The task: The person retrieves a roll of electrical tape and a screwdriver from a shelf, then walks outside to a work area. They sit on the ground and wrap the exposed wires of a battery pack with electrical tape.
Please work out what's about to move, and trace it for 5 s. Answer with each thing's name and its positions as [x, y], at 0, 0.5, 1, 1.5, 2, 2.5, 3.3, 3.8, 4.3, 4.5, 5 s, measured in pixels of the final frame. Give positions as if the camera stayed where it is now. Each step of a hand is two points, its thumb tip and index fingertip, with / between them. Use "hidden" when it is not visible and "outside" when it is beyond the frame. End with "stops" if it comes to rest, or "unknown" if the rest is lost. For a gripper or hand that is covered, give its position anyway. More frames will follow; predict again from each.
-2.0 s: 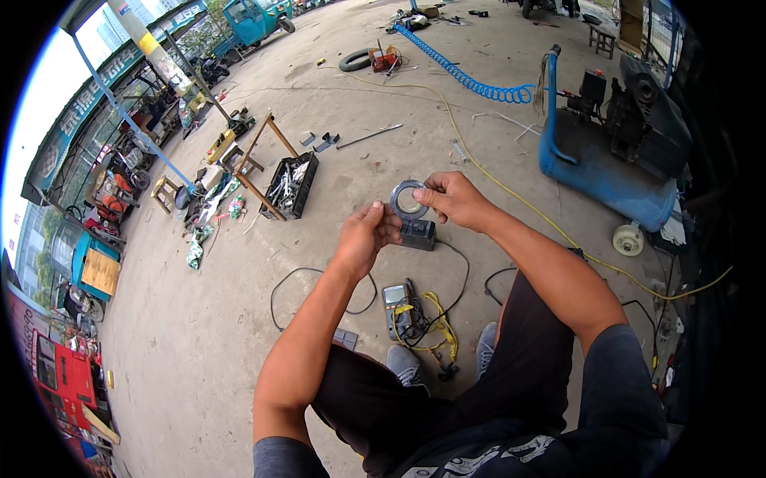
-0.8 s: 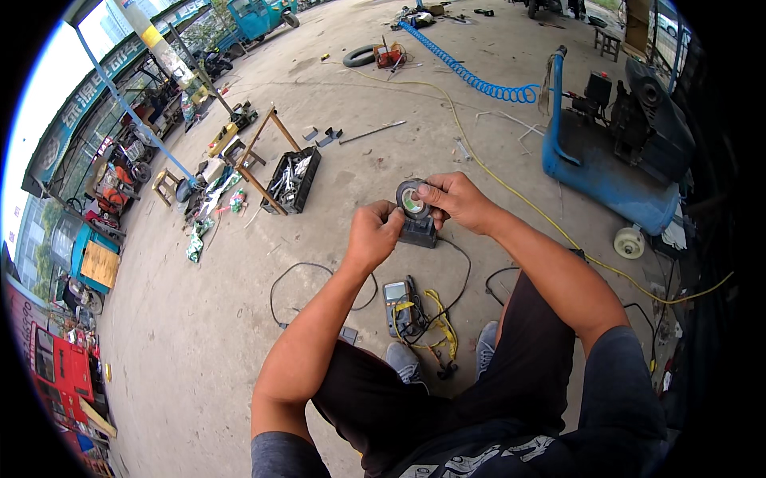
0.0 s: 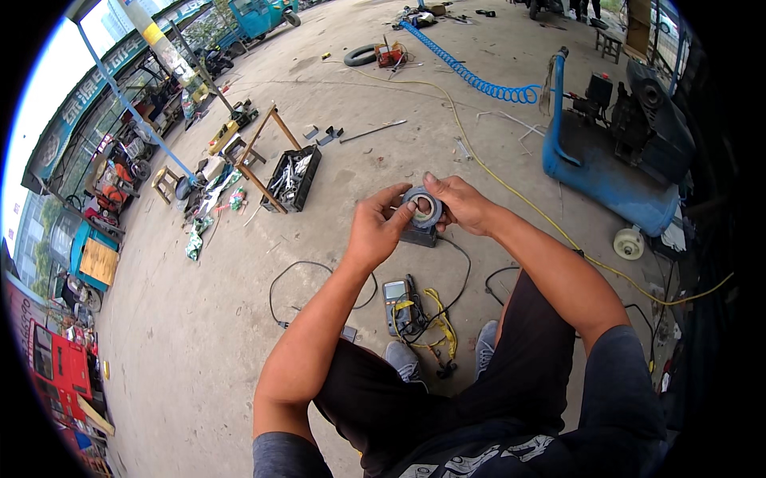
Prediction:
left hand: [412, 205]/[408, 190] [405, 202]/[405, 201] stops

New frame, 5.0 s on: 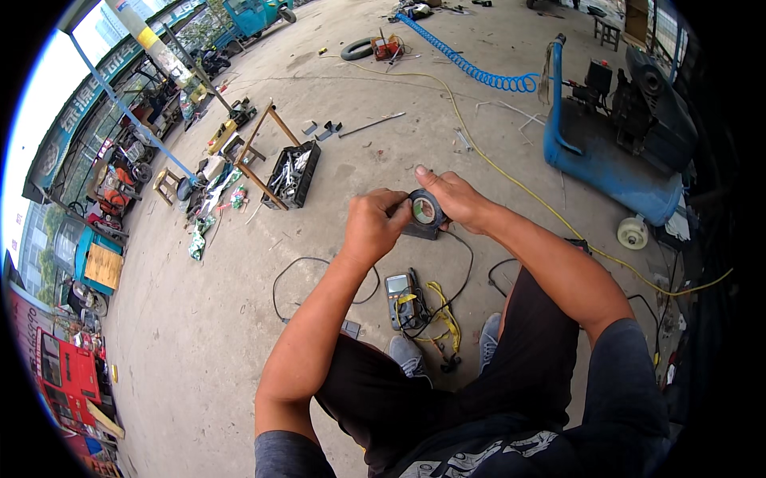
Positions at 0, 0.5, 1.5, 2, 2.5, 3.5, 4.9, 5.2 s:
black electrical tape roll: [424, 209] [423, 211] [424, 214] [421, 207] [418, 204] [425, 204] [414, 188] [415, 188]
left hand: [407, 204]/[405, 198] [406, 204]/[405, 199] [397, 198]/[400, 206] [393, 194]/[399, 201] [391, 196]/[399, 201] [411, 207]/[409, 205] [390, 196]/[392, 199] [398, 194]/[397, 199]
right hand: [418, 168]/[426, 212] [416, 170]/[426, 212] [417, 175]/[418, 214] [415, 193]/[415, 204] [421, 210]/[423, 206] [423, 221]/[419, 206] [422, 214]/[420, 194] [424, 217]/[420, 198]

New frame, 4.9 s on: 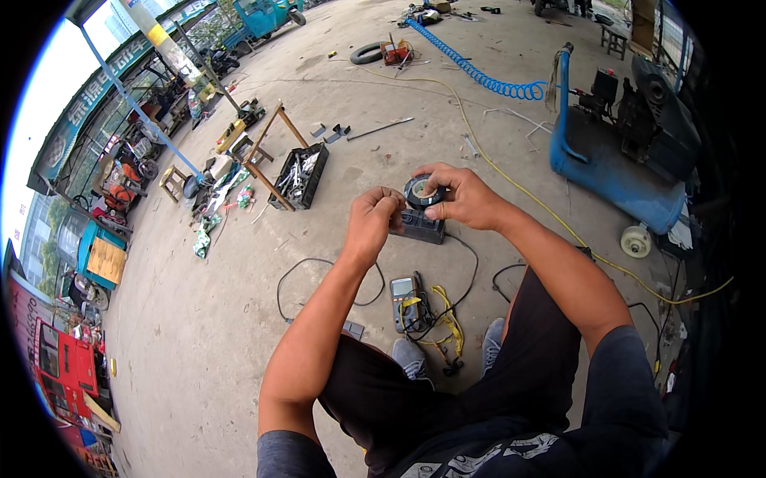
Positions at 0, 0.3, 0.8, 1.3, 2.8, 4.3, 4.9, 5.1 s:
black electrical tape roll: [423, 191] [424, 192] [423, 193] [425, 192] [430, 178] [442, 177] [447, 169] [447, 168]
clear plastic wrapper: [405, 197] [407, 199] [408, 199] [411, 201] [419, 203] [423, 199] [441, 204] [445, 207]
left hand: [399, 198]/[401, 202] [406, 197]/[405, 202] [400, 195]/[403, 205] [407, 199]/[407, 205] [387, 181]/[398, 191] [414, 217]/[409, 224] [430, 237]/[419, 239] [434, 243]/[422, 242]
right hand: [429, 217]/[428, 197] [432, 220]/[429, 202] [432, 221]/[429, 203] [435, 219]/[431, 203] [436, 177]/[417, 177] [444, 157]/[435, 168] [451, 150]/[441, 158] [451, 150]/[442, 156]

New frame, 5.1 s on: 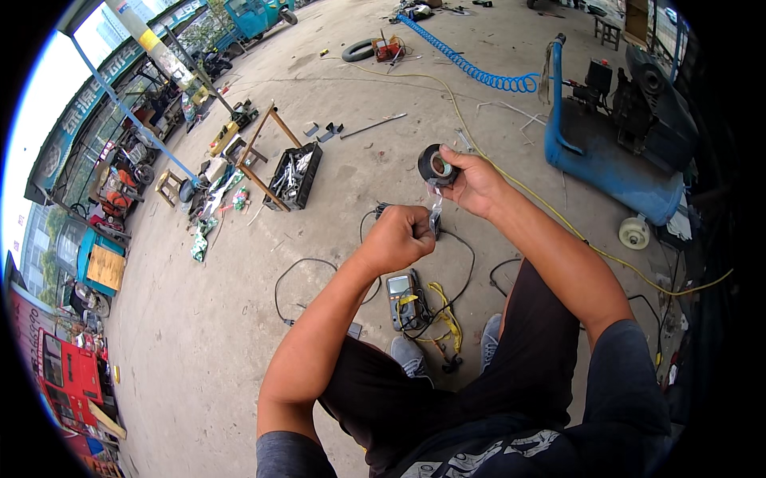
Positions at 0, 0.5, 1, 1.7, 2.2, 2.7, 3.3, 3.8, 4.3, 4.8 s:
black electrical tape roll: [438, 165] [440, 161] [437, 164] [450, 152] [444, 160] [430, 170] [426, 175] [425, 177] [435, 170] [427, 198]
clear plastic wrapper: [436, 206] [441, 209] [437, 212] [372, 218] [338, 244] stops
left hand: [427, 241]/[415, 240] [428, 249]/[411, 248] [425, 250]/[411, 252] [364, 224]/[359, 229] [359, 203]/[356, 184] [436, 199]/[425, 191] [419, 196]/[413, 194] [407, 194]/[403, 196] [363, 203]/[364, 199] [444, 213]/[428, 174]
right hand: [442, 146]/[433, 152] [449, 147]/[443, 147] [444, 152]/[445, 154] [460, 142]/[451, 147] [446, 161]/[433, 169] [437, 170]/[427, 179] [426, 176]/[417, 183] [427, 177]/[419, 182] [436, 170]/[418, 167] [427, 195]/[420, 202]

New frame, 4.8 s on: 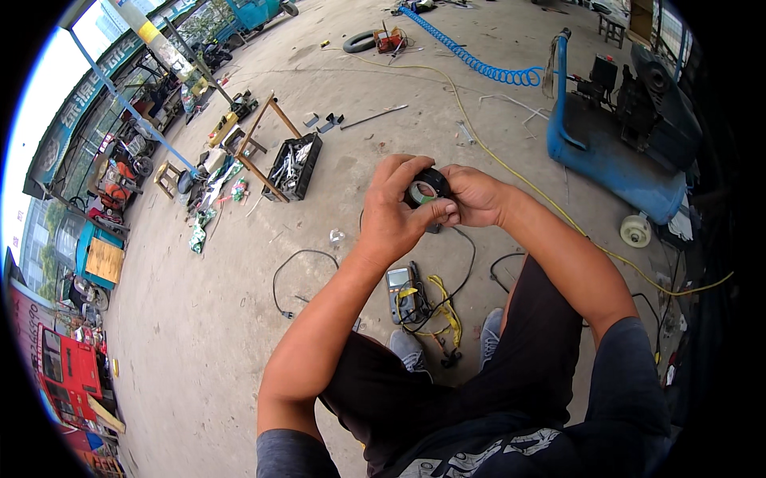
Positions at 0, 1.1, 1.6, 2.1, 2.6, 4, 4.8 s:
black electrical tape roll: [427, 189] [430, 190] [434, 191] [430, 184] [442, 196] [422, 187] [425, 176]
left hand: [446, 204]/[429, 164] [410, 181]/[410, 166] [436, 216]/[428, 184] [418, 201]/[419, 180] [427, 211]/[427, 188] [420, 203]/[420, 189] [420, 197]/[422, 183]
right hand: [428, 185]/[421, 193] [427, 170]/[414, 177] [428, 164]/[415, 170] [431, 173]/[414, 172] [433, 172]/[418, 180] [426, 160]/[412, 176] [431, 146]/[413, 174]

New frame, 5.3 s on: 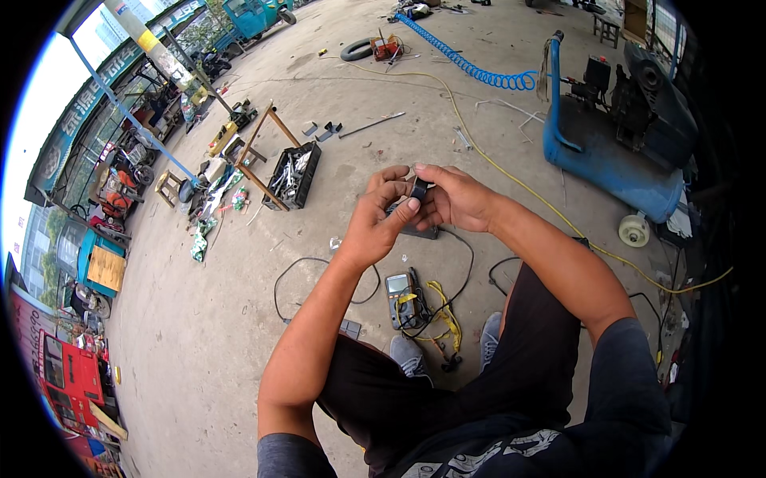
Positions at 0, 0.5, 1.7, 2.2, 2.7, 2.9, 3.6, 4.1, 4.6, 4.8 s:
right hand: [420, 165]/[407, 189] [420, 162]/[403, 186] [424, 158]/[406, 183] [421, 164]/[409, 186] [418, 167]/[414, 195] [418, 165]/[413, 196] [415, 170]/[421, 198] [414, 175]/[423, 200] stops

